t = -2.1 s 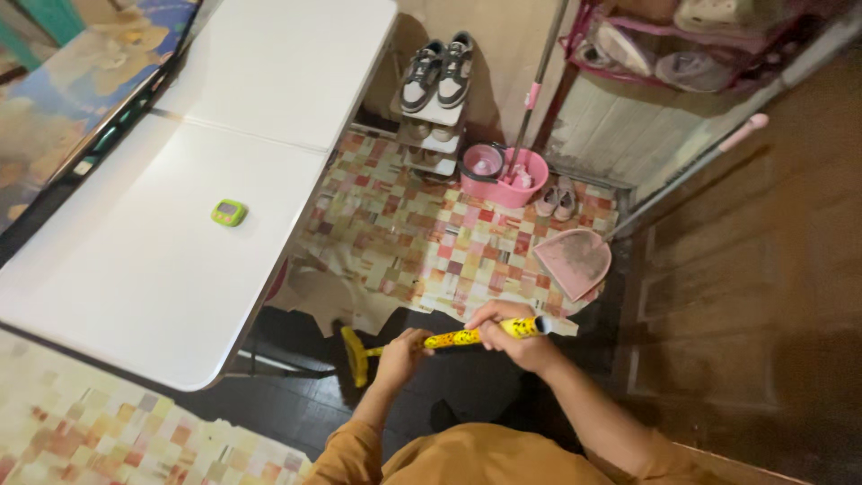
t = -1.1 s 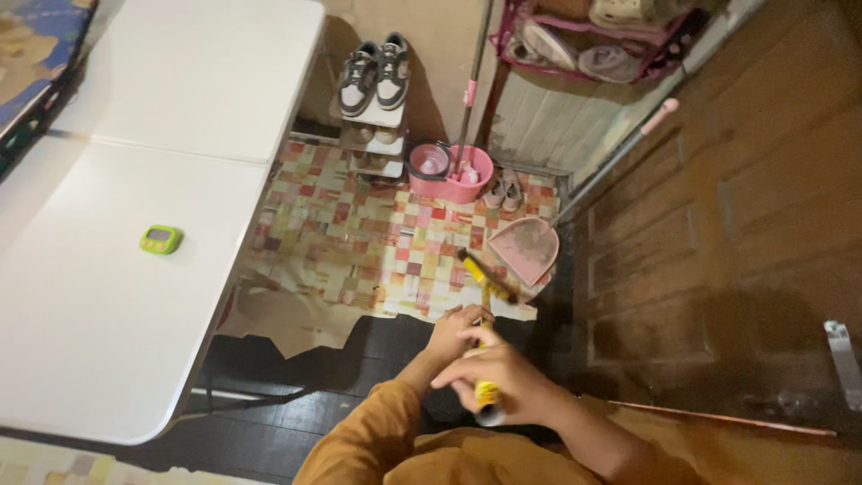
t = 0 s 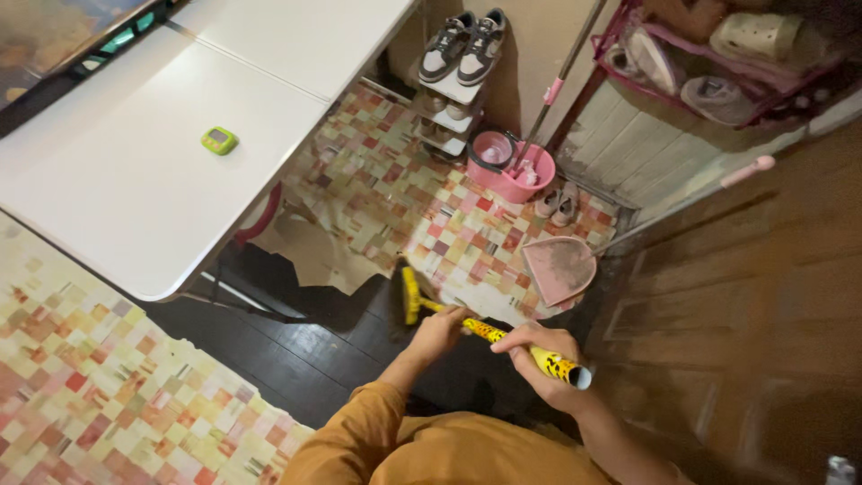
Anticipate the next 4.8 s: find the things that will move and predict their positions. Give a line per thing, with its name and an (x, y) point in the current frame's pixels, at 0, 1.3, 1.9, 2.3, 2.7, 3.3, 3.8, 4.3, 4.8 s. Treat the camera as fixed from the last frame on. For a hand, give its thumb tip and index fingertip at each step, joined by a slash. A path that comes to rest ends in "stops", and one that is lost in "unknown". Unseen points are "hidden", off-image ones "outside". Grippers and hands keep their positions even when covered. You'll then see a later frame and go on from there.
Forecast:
yellow broom with black-patterned handle: (473, 326) (427, 365) (517, 343) (480, 363) (403, 385) (340, 405) (421, 384) (439, 365) (392, 394)
left hand: (467, 331)/(471, 316) (411, 358)/(412, 351) (502, 348)/(503, 332) (491, 370)/(494, 356) (421, 381)/(421, 360) (352, 406)/(351, 391) (429, 376)/(439, 365) (460, 356)/(466, 343) (411, 398)/(406, 376)
right hand: (513, 350)/(501, 350) (486, 362)/(477, 363) (563, 370)/(548, 371) (433, 447)/(422, 434) (383, 439)/(374, 430) (373, 411)/(362, 412) (375, 442)/(362, 436) (372, 427)/(361, 415) (440, 415)/(429, 407)

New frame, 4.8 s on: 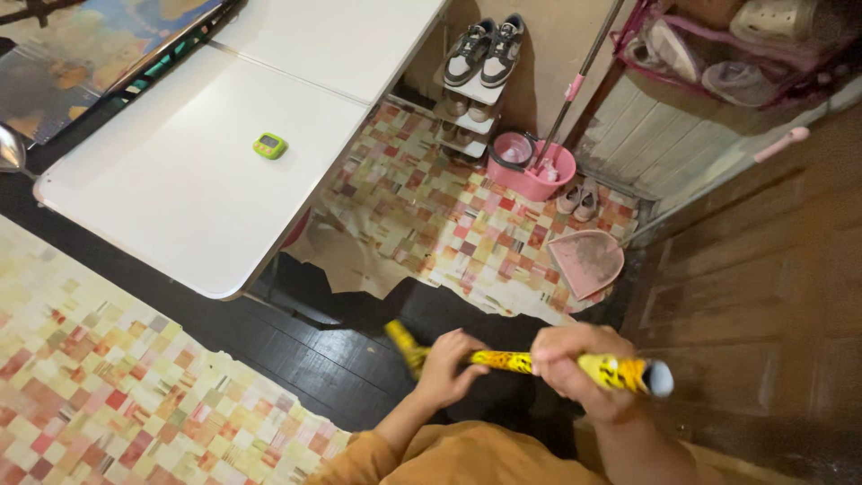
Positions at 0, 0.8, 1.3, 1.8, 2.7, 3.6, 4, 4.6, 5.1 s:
yellow broom with black-patterned handle: (483, 358) (557, 321) (629, 339) (481, 369) (512, 361) (624, 326) (536, 362) (420, 387) (536, 347)
left hand: (488, 370)/(480, 350) (547, 336)/(542, 319) (609, 352)/(608, 333) (476, 381)/(467, 367) (505, 371)/(500, 354) (598, 335)/(609, 321) (530, 377)/(521, 357) (422, 399)/(414, 378) (526, 354)/(531, 337)
right hand: (554, 359)/(544, 352) (640, 312)/(626, 307) (735, 358)/(722, 342) (607, 331)/(589, 323) (556, 373)/(540, 367) (638, 364)/(628, 342) (623, 337)/(607, 309) (466, 371)/(456, 372) (568, 369)/(556, 361)

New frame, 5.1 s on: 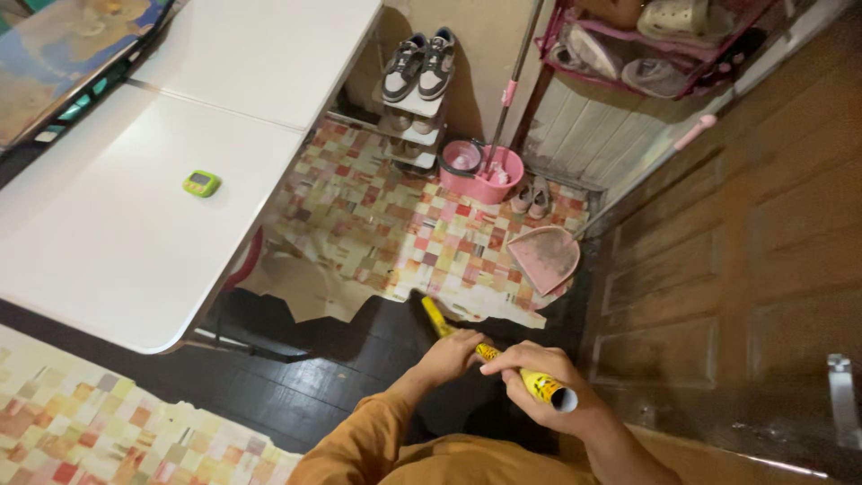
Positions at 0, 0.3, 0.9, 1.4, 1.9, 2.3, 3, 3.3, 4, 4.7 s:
yellow broom with black-patterned handle: (485, 353) (513, 321) (481, 345) (353, 400) (431, 355) (504, 314) (479, 344) (404, 351) (457, 326) (534, 305)
left hand: (483, 359)/(487, 342) (508, 328)/(514, 304) (483, 356)/(478, 336) (360, 407)/(350, 396) (432, 368)/(424, 354) (497, 324)/(498, 308) (479, 353)/(475, 337) (405, 366)/(396, 353) (456, 340)/(449, 327) (527, 321)/(534, 305)
right hand: (504, 373)/(492, 367) (511, 354)/(502, 341) (551, 349)/(548, 335) (402, 357)/(395, 355) (463, 342)/(453, 343) (518, 338)/(506, 333) (544, 336)/(543, 332) (476, 286)/(470, 279) (507, 295)/(497, 294) (512, 349)/(504, 336)

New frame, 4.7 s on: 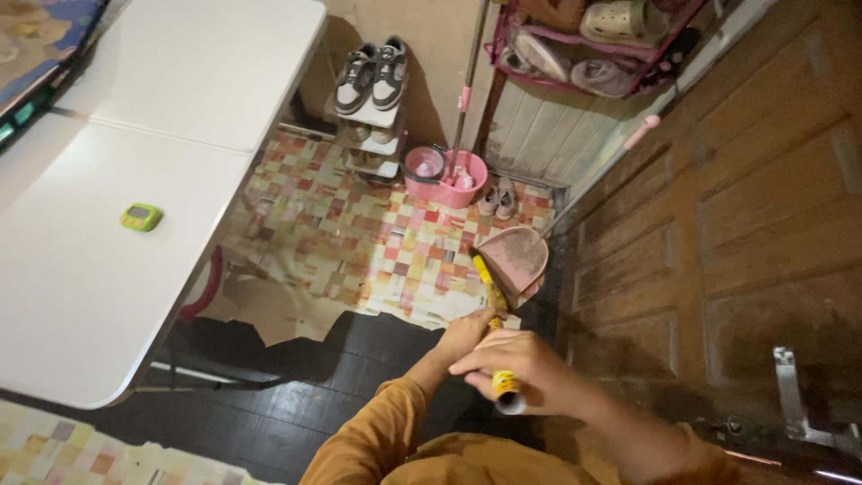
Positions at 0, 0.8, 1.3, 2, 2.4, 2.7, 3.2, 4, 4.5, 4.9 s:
yellow broom with black-patterned handle: (496, 323) (338, 426) (404, 389) (508, 319) (470, 346) (377, 387) (372, 385) (530, 300) (521, 290) (456, 316)
left hand: (493, 334)/(499, 317) (350, 432)/(334, 425) (411, 397)/(403, 378) (494, 323)/(507, 307) (472, 356)/(468, 334) (384, 401)/(370, 387) (378, 396)/(366, 386) (521, 314)/(522, 293) (502, 318)/(493, 298) (444, 332)/(434, 319)
right hand: (471, 384)/(461, 372) (391, 375)/(381, 373) (446, 407)/(432, 414) (515, 400)/(496, 385) (514, 345)/(502, 343) (422, 315)/(411, 312) (413, 347)/(399, 343) (577, 318)/(564, 309) (621, 253)/(602, 246) (521, 279)/(510, 284)

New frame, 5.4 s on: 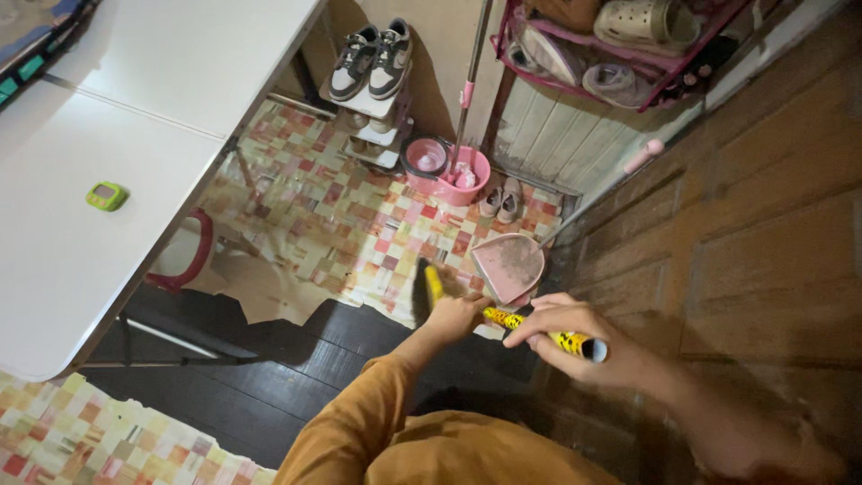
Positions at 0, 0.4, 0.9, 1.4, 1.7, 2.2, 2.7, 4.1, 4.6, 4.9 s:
yellow broom with black-patterned handle: (493, 315) (492, 300) (307, 295) (314, 304) (367, 302) (361, 300) (297, 289) (475, 294) (328, 301) (272, 313)
left hand: (487, 321)/(489, 304) (494, 309)/(492, 289) (321, 313)/(320, 296) (341, 321)/(345, 301) (392, 317)/(399, 298) (393, 310)/(401, 291) (309, 304)/(309, 288) (490, 307)/(489, 284) (351, 314)/(342, 299) (296, 320)/(290, 304)
right hand: (530, 346)/(515, 346) (496, 345)/(476, 346) (328, 265)/(316, 267) (285, 319)/(272, 323) (315, 328)/(301, 327) (275, 332)/(257, 329) (334, 269)/(325, 267) (452, 328)/(432, 325) (363, 271)/(349, 274) (270, 313)/(257, 320)

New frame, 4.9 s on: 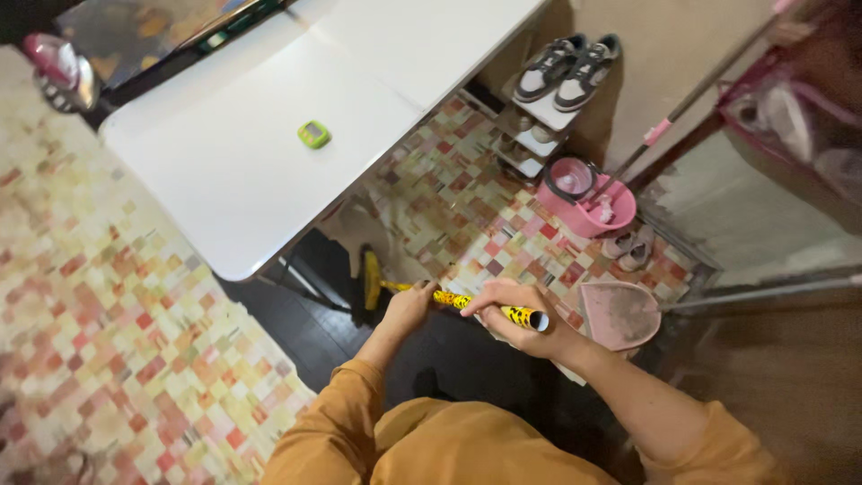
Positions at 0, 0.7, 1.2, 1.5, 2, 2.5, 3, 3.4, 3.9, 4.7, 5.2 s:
yellow broom with black-patterned handle: (444, 298) (502, 359) (509, 329) (481, 311) (563, 379) (629, 428) (550, 435) (528, 413) (607, 472) (426, 435) (440, 450)
left hand: (439, 303)/(437, 286) (525, 352)/(541, 343) (511, 349)/(518, 323) (478, 326)/(477, 304) (554, 387)/(549, 364) (600, 412)/(608, 391) (543, 430)/(531, 404) (519, 414)/(507, 391) (583, 425)/(587, 406) (430, 439)/(431, 408) (446, 445)/(451, 423)
right hand: (487, 314)/(474, 316) (471, 352)/(461, 347) (533, 325)/(518, 314) (571, 278)/(561, 265) (617, 399)/(602, 393) outside (655, 452)/(637, 433) (584, 410)/(563, 411) outside (515, 423)/(507, 411) outside

